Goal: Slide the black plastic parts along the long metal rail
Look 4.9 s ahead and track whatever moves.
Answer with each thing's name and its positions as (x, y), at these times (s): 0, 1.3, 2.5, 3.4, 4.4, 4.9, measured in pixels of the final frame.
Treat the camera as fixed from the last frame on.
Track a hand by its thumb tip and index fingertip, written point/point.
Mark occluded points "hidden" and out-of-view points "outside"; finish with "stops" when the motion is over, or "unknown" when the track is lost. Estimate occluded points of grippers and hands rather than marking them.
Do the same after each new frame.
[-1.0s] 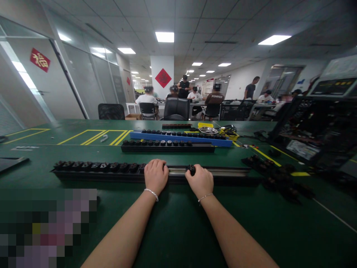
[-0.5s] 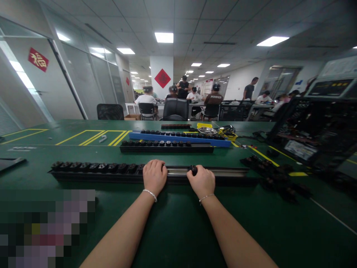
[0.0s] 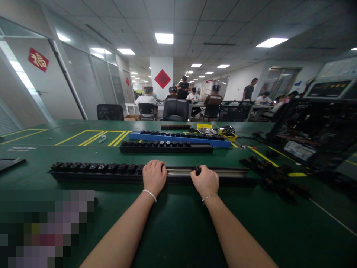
small black plastic part: (197, 170) (202, 170) (208, 171) (214, 171) (217, 171) (218, 171)
right hand: (196, 171)/(198, 173) (200, 171)/(202, 172) (205, 172)/(207, 173) (212, 171)/(214, 172) (214, 171)/(217, 172) (215, 171)/(219, 171)

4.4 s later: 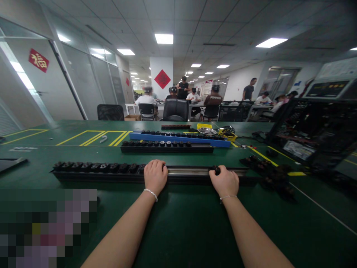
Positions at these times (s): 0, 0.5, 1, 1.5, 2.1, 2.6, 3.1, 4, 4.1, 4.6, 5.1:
small black plastic part: (217, 170) (219, 170) (220, 170) (222, 170) (225, 170) (226, 170) (226, 171) (230, 171) (231, 171) (233, 171) (235, 172)
right hand: (214, 170)/(217, 171) (215, 170)/(219, 170) (217, 170)/(220, 170) (219, 170)/(222, 171) (222, 171)/(225, 170) (223, 171)/(225, 172) (224, 171)/(227, 171) (227, 171)/(231, 171) (228, 171)/(232, 171) (230, 171)/(234, 171) (232, 171)/(236, 171)

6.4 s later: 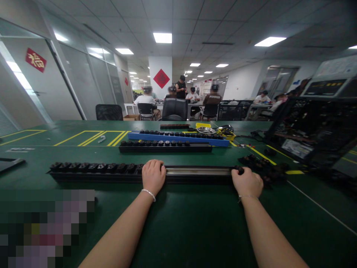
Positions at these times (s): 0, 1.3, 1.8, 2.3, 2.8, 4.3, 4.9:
small black plastic part: (241, 171) (246, 171) (250, 172) (251, 172) (256, 172) (269, 178) hidden
right hand: (237, 169)/(241, 170) (242, 170)/(246, 170) (245, 171)/(249, 170) (247, 170)/(251, 170) (252, 171)/(254, 170) (265, 177)/(269, 174) (218, 170)/(214, 167)

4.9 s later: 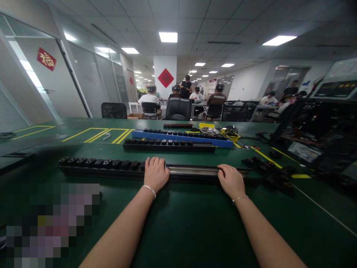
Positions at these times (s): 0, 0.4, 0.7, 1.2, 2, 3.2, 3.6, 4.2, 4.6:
small black plastic part: hidden (168, 167) (171, 167) (173, 167) (175, 167) (177, 168) (178, 168) (180, 168) (182, 168)
left hand: (165, 167)/(165, 163) (170, 168)/(169, 163) (172, 169)/(170, 162) (175, 169)/(171, 164) (176, 170)/(172, 165) (175, 171)/(174, 165) (175, 172)/(174, 166) (177, 174)/(176, 170) (178, 175)/(179, 170)

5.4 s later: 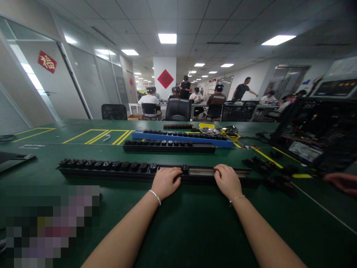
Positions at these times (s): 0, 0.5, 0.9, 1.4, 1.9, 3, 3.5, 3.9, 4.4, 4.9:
small black plastic part: (185, 169) (186, 169) (187, 169) (189, 169) (190, 169) (195, 170) (198, 170) (201, 170) (203, 170) (205, 171)
right hand: (218, 171)/(213, 170) (215, 171)/(211, 169) (194, 173)/(192, 167) (187, 170)/(190, 166) (188, 170)/(190, 167) (193, 170)/(195, 169) (196, 170)/(198, 169) (198, 170)/(200, 169) (201, 170)/(202, 168) (202, 170)/(204, 169)

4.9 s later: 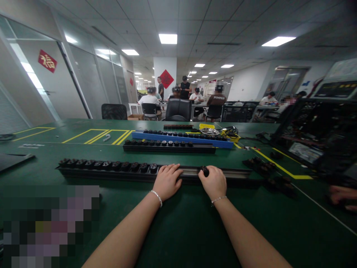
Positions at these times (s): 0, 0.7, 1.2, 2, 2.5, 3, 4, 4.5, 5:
small black plastic part: (205, 171) (209, 171) (211, 171) (214, 171) (217, 171) (221, 171) (227, 171) (231, 171) (235, 172)
right hand: (203, 171)/(204, 170) (206, 171)/(207, 170) (208, 171)/(209, 171) (212, 171)/(213, 172) (215, 171)/(215, 172) (218, 171)/(219, 172) (224, 171)/(226, 171) (228, 171)/(230, 170) (232, 171)/(235, 170)

